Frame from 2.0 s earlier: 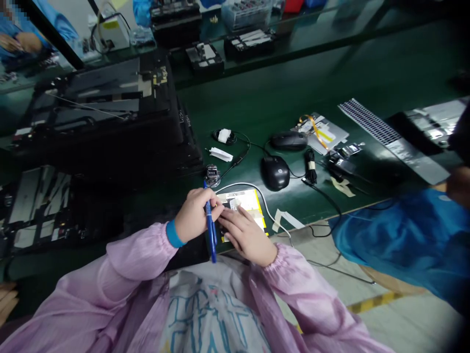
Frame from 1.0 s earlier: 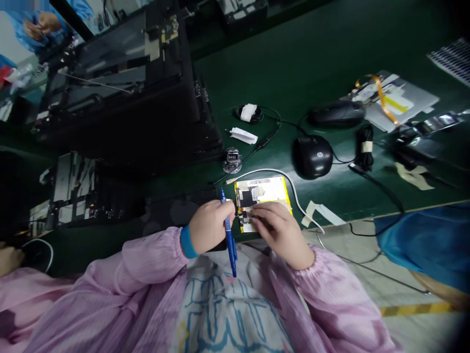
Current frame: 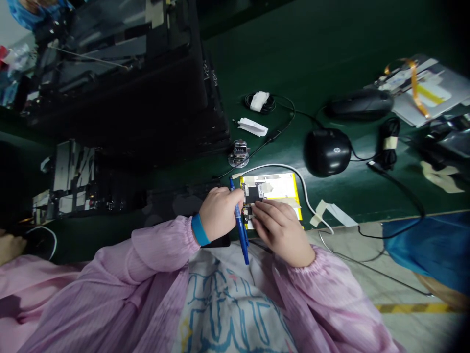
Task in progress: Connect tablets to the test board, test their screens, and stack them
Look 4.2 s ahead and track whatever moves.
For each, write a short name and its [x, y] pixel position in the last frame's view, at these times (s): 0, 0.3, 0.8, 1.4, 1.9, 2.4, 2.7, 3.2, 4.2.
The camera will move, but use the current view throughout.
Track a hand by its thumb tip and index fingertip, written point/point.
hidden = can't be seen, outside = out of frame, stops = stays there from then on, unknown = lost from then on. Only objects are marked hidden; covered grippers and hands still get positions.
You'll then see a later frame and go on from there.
blue pen: [239, 222] [240, 221] [237, 228] [130, 250] [140, 246] [138, 252] [131, 255] [113, 280] [128, 270]
black tablet screen: [176, 206] [176, 206] [176, 206] [184, 221] [190, 223] [185, 226] [183, 229] stops
clear protective film: hidden hidden hidden [180, 222] [183, 226] [176, 230] [174, 234] [169, 236] [169, 235]
left hand: [237, 205]/[239, 210] [237, 204]/[239, 209] [241, 209]/[236, 214] [141, 225]/[139, 229] [140, 234]/[136, 235] [138, 237]/[133, 241] [133, 237]/[125, 244] [119, 250]/[119, 256] [131, 246]/[134, 249]
right hand: [254, 220]/[248, 208] [254, 221]/[247, 208] [251, 222]/[246, 206] [254, 211]/[257, 193] [248, 209]/[255, 190] [206, 249]/[221, 221] [212, 235]/[223, 217] [205, 239]/[222, 206] [167, 264]/[148, 248]

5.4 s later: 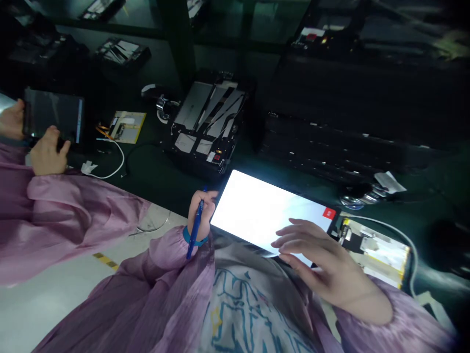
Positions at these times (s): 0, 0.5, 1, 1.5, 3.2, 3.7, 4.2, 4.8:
blue pen: [196, 226] [204, 224] [204, 225] [206, 225] [201, 222] [201, 223] [195, 226] [195, 225]
clear protective film: [273, 218] [280, 227] [290, 251] [302, 281] hidden hidden [314, 223] [275, 214]
left hand: [213, 203]/[209, 204] [219, 203]/[211, 207] [220, 204]/[210, 208] [223, 207]/[210, 207] [216, 205]/[210, 204] [216, 204]/[210, 204] [204, 212]/[207, 205] [199, 219]/[207, 205]
right hand: [284, 255]/[277, 254] [295, 253]/[289, 256] unknown

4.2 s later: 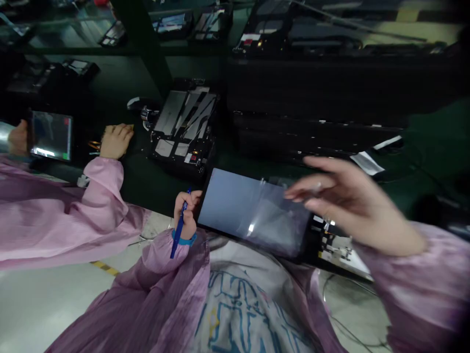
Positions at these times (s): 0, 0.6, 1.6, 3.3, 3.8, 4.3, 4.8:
blue pen: [179, 226] [178, 224] [181, 223] [183, 218] [186, 216] [189, 215] [190, 219]
black tablet screen: [255, 212] [255, 207] [260, 212] [253, 205] [249, 204] stops
clear protective film: [278, 211] [255, 207] [260, 212] [253, 205] [249, 204] stops
white USB cable: [393, 219] [393, 219] [393, 219] [408, 222] [423, 227] stops
right hand: [307, 203]/[305, 158] [256, 232]/[245, 224] [266, 252]/[262, 228] [336, 193]/[332, 194] [339, 223]/[332, 223] [336, 225]/[329, 224] [336, 224]/[323, 220]

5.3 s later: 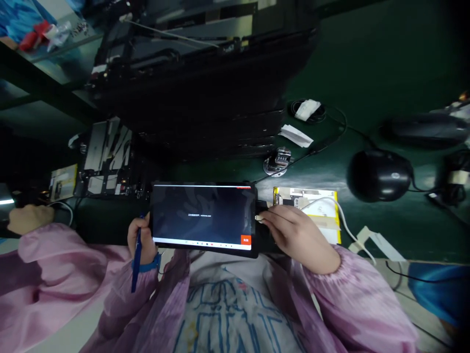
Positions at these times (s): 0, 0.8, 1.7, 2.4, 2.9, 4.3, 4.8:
white USB cable: [333, 201] [329, 200] [326, 203] [327, 202] [339, 189] stops
thin black cable with plug: [316, 150] [316, 150] [316, 150] [316, 150] [309, 153] [291, 166] [291, 166]
left hand: [147, 227]/[146, 228] [153, 224]/[142, 231] [152, 223]/[141, 231] [151, 223]/[140, 232] [151, 223]/[140, 232] [154, 220]/[140, 229] [153, 220]/[142, 232]
right hand: [266, 220]/[258, 217] [257, 220]/[256, 218] [259, 229]/[254, 220] [262, 227]/[257, 221] [273, 181]/[269, 175] [262, 218]/[257, 217] [259, 217]/[258, 221]

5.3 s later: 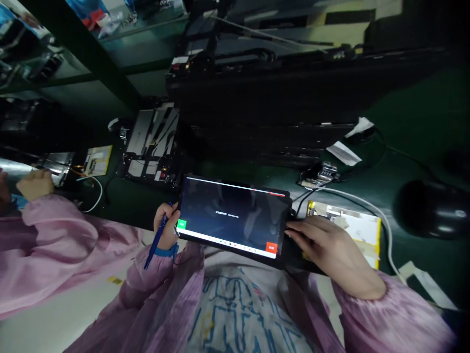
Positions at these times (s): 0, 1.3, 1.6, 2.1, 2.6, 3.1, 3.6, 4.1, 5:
thin black cable with plug: [327, 182] [324, 192] hidden hidden hidden hidden hidden hidden [361, 171]
left hand: [182, 212]/[168, 220] [182, 221]/[171, 222] [180, 219]/[172, 221] [181, 220]/[174, 220] [178, 222]/[170, 223] [175, 226]/[171, 226] [174, 219]/[170, 224] [175, 217]/[170, 223] [177, 214]/[170, 222]
right hand: [289, 232]/[285, 230] [303, 192]/[303, 191] [274, 200]/[290, 169] [236, 235]/[240, 197] [281, 203]/[285, 185] [295, 203]/[292, 195] [287, 205]/[284, 198] [283, 207]/[284, 199] [270, 242]/[291, 203]

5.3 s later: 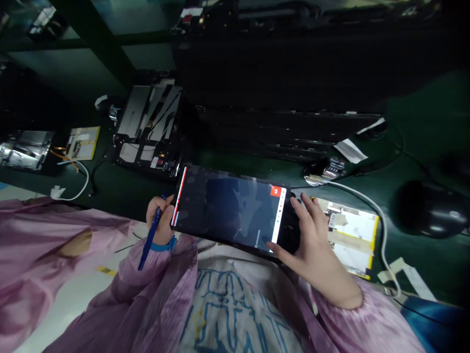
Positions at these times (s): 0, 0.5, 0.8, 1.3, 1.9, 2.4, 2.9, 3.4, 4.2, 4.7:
blue pen: [151, 235] [151, 235] [150, 233] [151, 233] [149, 233] [149, 234] [148, 232] [148, 234] [148, 233] [135, 264]
left hand: [173, 207]/[164, 214] [173, 206]/[165, 213] [174, 204]/[165, 212] [175, 204]/[165, 211] [171, 205]/[164, 211] [170, 204]/[164, 212] [172, 203]/[165, 211] [171, 204]/[164, 213] [171, 204]/[164, 213] [160, 225]/[144, 242]
right hand: [270, 240]/[292, 199] [272, 241]/[297, 200] [323, 228]/[352, 206] [326, 225]/[339, 205] [302, 234]/[304, 222] [303, 235]/[308, 229] [314, 229]/[319, 235] [313, 228]/[315, 233] [313, 228]/[316, 232] [304, 227]/[298, 218]

